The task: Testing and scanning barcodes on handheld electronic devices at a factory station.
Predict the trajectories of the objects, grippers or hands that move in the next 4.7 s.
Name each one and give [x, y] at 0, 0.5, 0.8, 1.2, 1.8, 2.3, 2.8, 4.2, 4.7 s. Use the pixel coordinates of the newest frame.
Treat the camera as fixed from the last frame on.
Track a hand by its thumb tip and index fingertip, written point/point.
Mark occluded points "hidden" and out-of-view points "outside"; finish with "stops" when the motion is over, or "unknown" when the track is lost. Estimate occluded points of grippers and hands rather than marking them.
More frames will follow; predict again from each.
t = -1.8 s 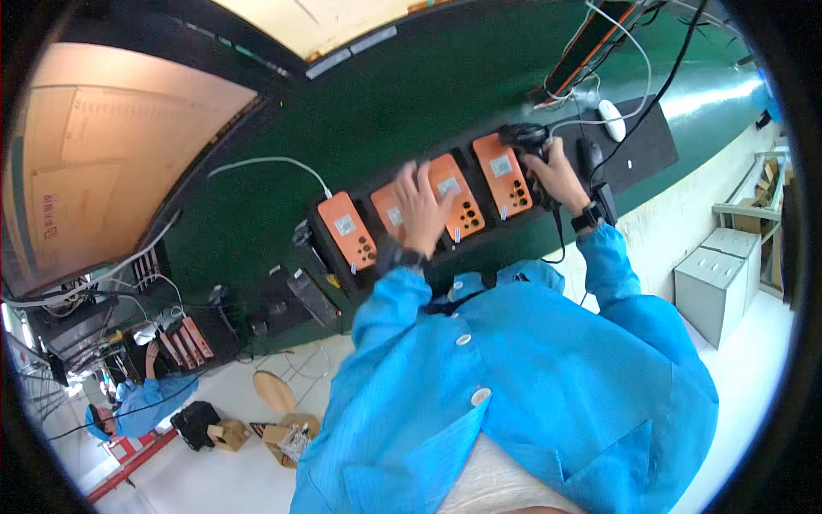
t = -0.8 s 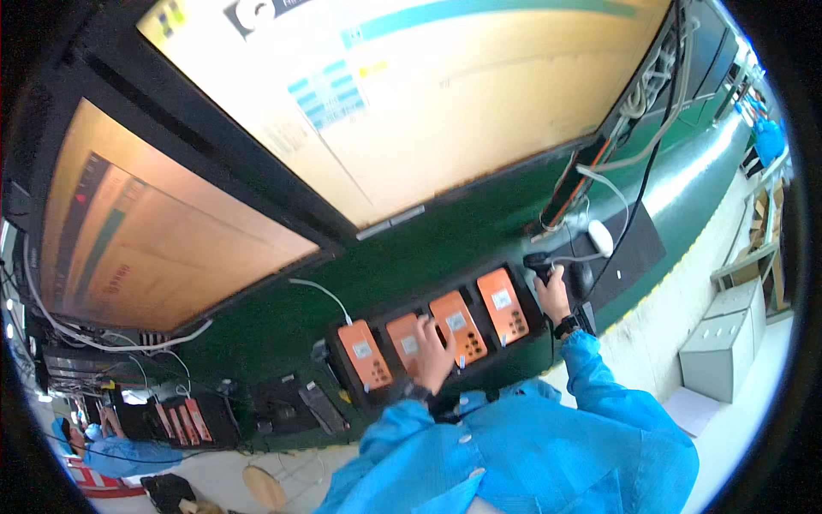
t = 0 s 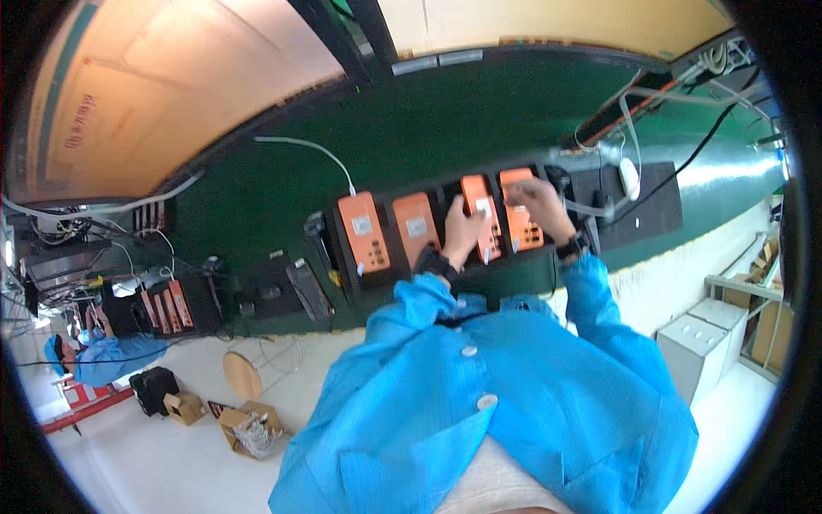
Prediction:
black and yellow barcode scanner: [320, 239] [320, 239] [320, 239] [320, 239] [328, 232] [353, 259] [407, 258] [319, 239] [319, 239]
orange smartphone: [480, 216] [490, 230] [491, 230] [475, 209] [473, 192] stops
orange smartphone: [416, 229] [416, 229] [416, 229] [416, 229] [416, 229] [416, 229] [416, 229] [423, 241] [421, 252]
white charging cable: [636, 161] [620, 154] [613, 149] [551, 152] [535, 145] stops
white charging cable: [276, 140] [276, 140] [276, 140] [276, 140] [228, 187] [238, 227] [251, 201] [248, 198] [242, 190]
left hand: [482, 213]/[475, 204] [490, 228]/[487, 214] [491, 227]/[489, 213] [438, 223]/[431, 213] [337, 231]/[328, 232] [371, 265]/[370, 275] [425, 263]/[424, 275] [429, 226]/[423, 219] [430, 240]/[424, 232]
right hand: [514, 194]/[510, 189] [497, 197]/[495, 195] [498, 200]/[494, 196] [469, 172]/[470, 161] [359, 188]/[367, 192] [425, 217]/[429, 194] [425, 225]/[426, 196] [452, 220]/[454, 215] [421, 221]/[415, 214]

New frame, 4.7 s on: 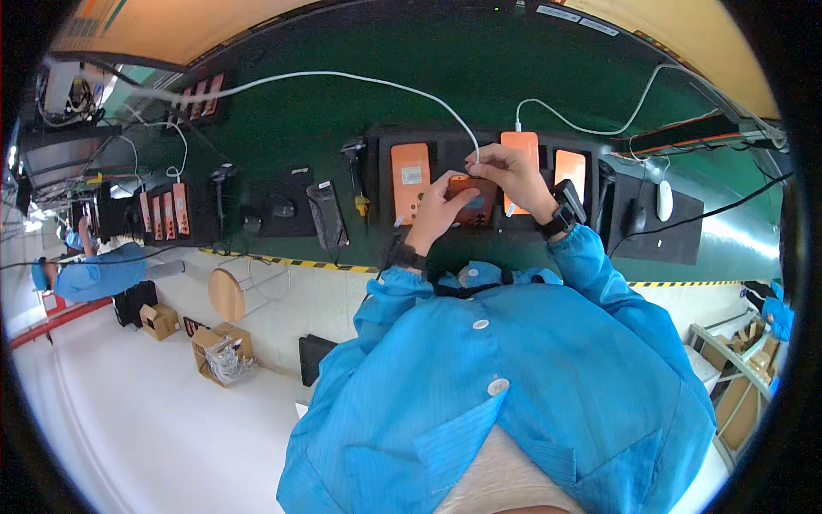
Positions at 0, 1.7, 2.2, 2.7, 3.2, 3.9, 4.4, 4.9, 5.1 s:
orange smartphone: [471, 200] hidden hidden [401, 185] stops
black tray of orange smartphones: [197, 100] [197, 100] [195, 115] [184, 195] [223, 280] [219, 252] [310, 322] [391, 310] [416, 305]
orange smartphone: hidden [240, 84] [244, 89] [255, 197] [302, 319] [286, 302] [373, 370] [469, 308] [494, 289]
white charging cable: [315, 73] hidden hidden [406, 70] stops
left hand: [476, 192]/[471, 182] [309, 344]/[316, 344] [279, 314]/[287, 315] [270, 279]/[277, 278] [209, 225]/[230, 210] [208, 193]/[225, 179] [275, 289]/[285, 267] [335, 326]/[337, 296] [362, 331]/[362, 300]
right hand: [476, 169]/[471, 161] [261, 114]/[264, 110] [261, 111]/[265, 105] [290, 241]/[295, 227] [349, 358]/[359, 332] [368, 346]/[382, 313] [439, 397]/[442, 389] [503, 331]/[504, 317] [508, 319]/[507, 305]

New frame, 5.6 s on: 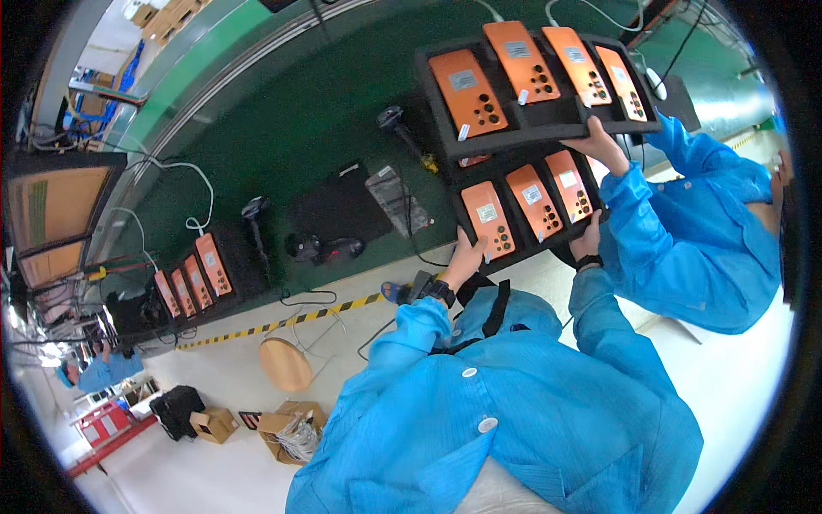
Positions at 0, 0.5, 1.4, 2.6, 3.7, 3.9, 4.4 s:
black tray of orange smartphones: [527, 206] [539, 196] [536, 188] [537, 181] stops
orange smartphone: [569, 186] [600, 171] hidden hidden hidden hidden hidden
black computer mouse: [304, 247] [304, 247] [304, 247] [304, 247] [328, 220] [355, 200] [271, 245]
left hand: [485, 239]/[469, 227] [450, 257]/[446, 253] [384, 249]/[396, 258] [319, 254]/[313, 255] [338, 303]/[339, 292] [282, 336]/[285, 329] [218, 317]/[223, 311]
right hand: [595, 209]/[580, 201] [547, 228]/[536, 233] [553, 216]/[539, 217] [358, 272]/[336, 242] [338, 229]/[320, 207] [345, 217]/[349, 187] [214, 249]/[222, 237]

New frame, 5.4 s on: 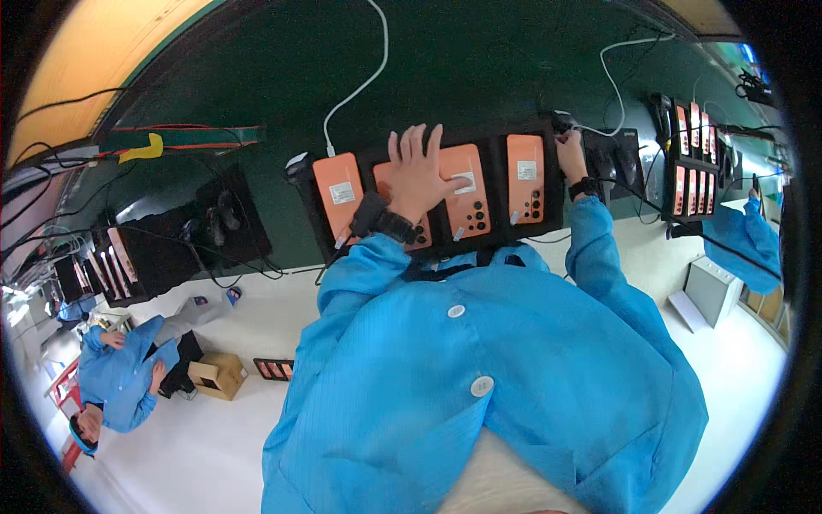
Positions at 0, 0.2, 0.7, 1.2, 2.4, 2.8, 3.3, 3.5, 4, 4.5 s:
black barcode scanner: [563, 130] [566, 128] [536, 195] [582, 145] [566, 139] stops
black barcode scanner with white label: [302, 180] [302, 180] [302, 180] [302, 180] [302, 180] [302, 180] [302, 180] [302, 180] [301, 179] [288, 210]
orange smartphone: [464, 190] [464, 190] [464, 190] [464, 190] [472, 207] [474, 217] [464, 166] [470, 155] stops
white charging cable: [616, 93] [617, 85] [596, 122] [604, 86] [575, 88] [579, 120] [558, 73] stops
left hand: [464, 181]/[434, 130] [468, 178]/[438, 128] [466, 177]/[437, 130] [462, 170]/[443, 135] [478, 193]/[462, 174] [477, 205]/[462, 184] [404, 209]/[393, 200] [360, 220]/[356, 215] [310, 198]/[297, 195] [312, 217]/[305, 209]
right hand: [550, 131]/[563, 134] [560, 138]/[578, 135] [538, 216]/[552, 195] [570, 164]/[589, 156] [485, 177]/[480, 174] [477, 201]/[478, 191] [475, 127]/[480, 104] [437, 185]/[434, 169] [513, 285]/[503, 290] [331, 157]/[343, 155]

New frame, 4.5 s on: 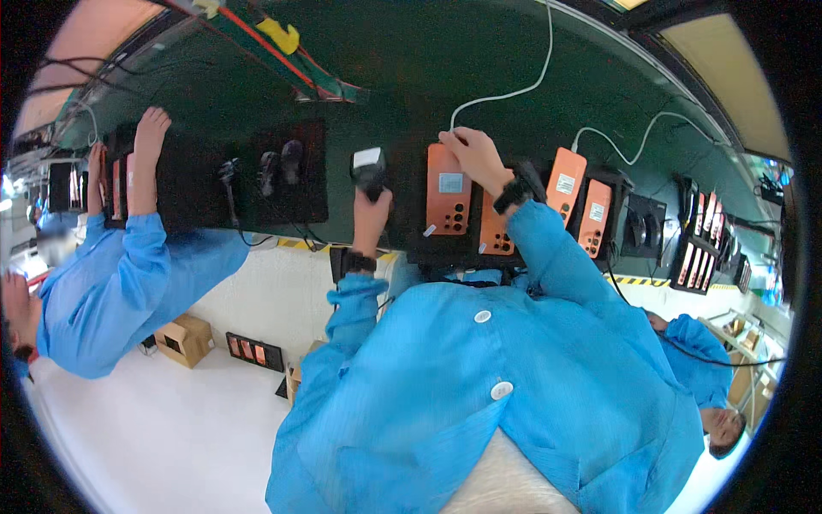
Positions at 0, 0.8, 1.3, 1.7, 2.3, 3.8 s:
black barcode scanner with white label: [370, 175] [455, 230] [494, 229] [462, 212] [387, 159] [421, 175]
white charging cable: [537, 84] [564, 103] [555, 105] [560, 96] [553, 96] [595, 114]
left hand: [386, 192]/[378, 182] [460, 247]/[452, 247] [489, 248]/[481, 253] [465, 226]/[443, 215] [389, 171]/[373, 169] [507, 222]/[507, 209]
right hand: [444, 139]/[449, 143] [502, 194]/[518, 173] [498, 195]/[514, 172] [502, 194]/[516, 161] [492, 210]/[503, 191] [518, 202]/[510, 192]

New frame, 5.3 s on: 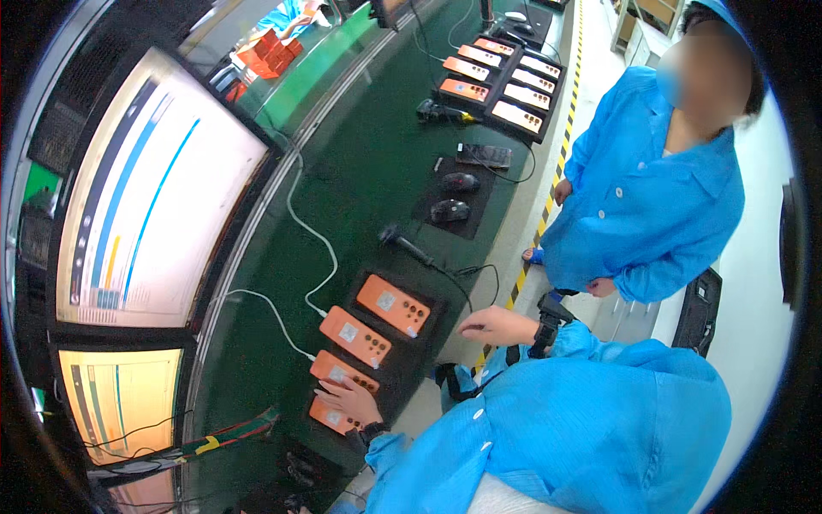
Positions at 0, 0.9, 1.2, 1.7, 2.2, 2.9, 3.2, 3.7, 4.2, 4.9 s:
black barcode scanner: hidden [512, 43] [512, 43] [512, 43] [526, 47] [548, 54] [560, 65] [554, 63] [525, 56] [522, 49]
white charging cable: hidden outside outside outside outside outside [564, 1] outside outside outside
left hand: [347, 377]/[323, 380] [400, 313]/[387, 324] [491, 278]/[489, 284] [561, 160]/[564, 169] [535, 73]/[513, 67] [543, 74]/[513, 66] [542, 74]/[513, 66] [539, 79]/[512, 69] [536, 84]/[522, 76] [527, 77]/[520, 74]
right hand: [468, 336]/[463, 332] [522, 127]/[523, 136] [490, 74]/[492, 74] [462, 55]/[466, 60] [495, 30]/[492, 31] [554, 59]/[555, 55] [568, 71]/[570, 66] [561, 68]/[560, 63] [529, 59]/[530, 54] [534, 71]/[535, 73]

